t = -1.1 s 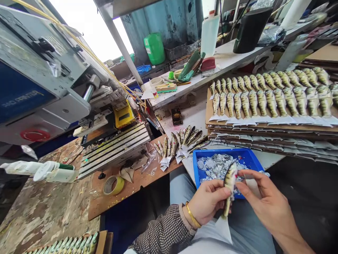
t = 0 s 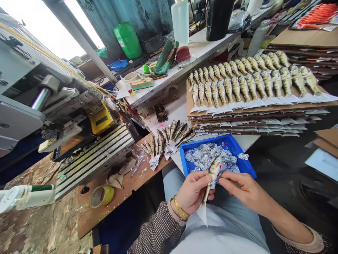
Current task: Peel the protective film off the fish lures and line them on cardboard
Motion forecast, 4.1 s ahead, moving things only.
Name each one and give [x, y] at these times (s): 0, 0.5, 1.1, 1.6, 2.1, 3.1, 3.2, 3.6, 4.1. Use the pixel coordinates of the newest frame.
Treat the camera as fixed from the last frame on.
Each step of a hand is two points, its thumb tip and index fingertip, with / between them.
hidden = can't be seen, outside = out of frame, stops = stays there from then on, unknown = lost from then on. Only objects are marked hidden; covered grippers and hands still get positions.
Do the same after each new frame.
striped fish lure with white paper tail: [212, 178] [212, 177] [213, 177] [213, 176] [213, 173] [212, 174] [213, 175] [213, 173] [209, 162]
left hand: [214, 177]/[216, 181] [215, 177]/[217, 181] [216, 178]/[217, 182] [217, 177]/[217, 181] [218, 173]/[216, 176] [216, 176]/[214, 172] [217, 177]/[215, 172] [215, 174]/[213, 171] [213, 163]/[210, 165]
right hand: [220, 180]/[224, 191] [222, 181]/[223, 189] [221, 182]/[226, 193] [219, 185]/[225, 197] [216, 186]/[221, 191] [211, 184]/[225, 190] [210, 185]/[226, 191] [212, 185]/[227, 193] [217, 172]/[215, 175]

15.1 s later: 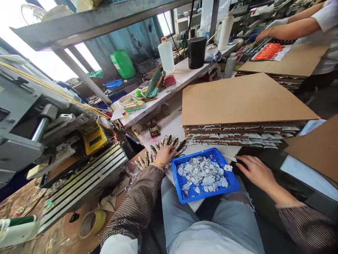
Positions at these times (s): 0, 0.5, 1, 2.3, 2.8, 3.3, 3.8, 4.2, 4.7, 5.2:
striped fish lure with white paper tail: hidden hidden hidden [224, 227] [209, 205] [209, 199] [213, 202] stops
small thin blade: hidden hidden [247, 163] hidden [217, 205] hidden hidden hidden hidden hidden
left hand: [176, 153]/[175, 150] [177, 154]/[175, 149] [178, 149]/[179, 148] [229, 245]/[227, 231] [208, 201]/[208, 201] [209, 197]/[210, 201] [215, 203]/[212, 206] stops
right hand: [237, 163]/[234, 159] [221, 156]/[222, 156] [242, 162]/[245, 166] [225, 214]/[217, 201] [222, 206]/[220, 211] [216, 199]/[221, 210] [220, 205]/[229, 219] [219, 207]/[228, 221] [221, 210]/[230, 222] [219, 211]/[231, 224]

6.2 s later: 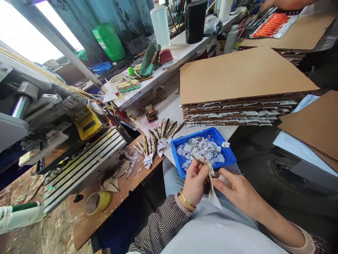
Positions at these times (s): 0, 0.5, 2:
striped fish lure with white paper tail: [207, 171] [210, 170] [192, 148]
left hand: [210, 166]/[208, 163] [212, 168]/[209, 165] [194, 146]/[192, 148]
right hand: [211, 179]/[224, 187] [207, 179]/[223, 183] [223, 155]/[223, 157]

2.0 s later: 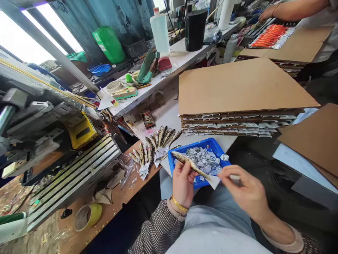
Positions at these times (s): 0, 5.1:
striped fish lure with white paper tail: [190, 164] [277, 64]
left hand: [192, 163]/[190, 163] [163, 139]/[168, 139]
right hand: [222, 173]/[223, 175] [238, 171]/[234, 169]

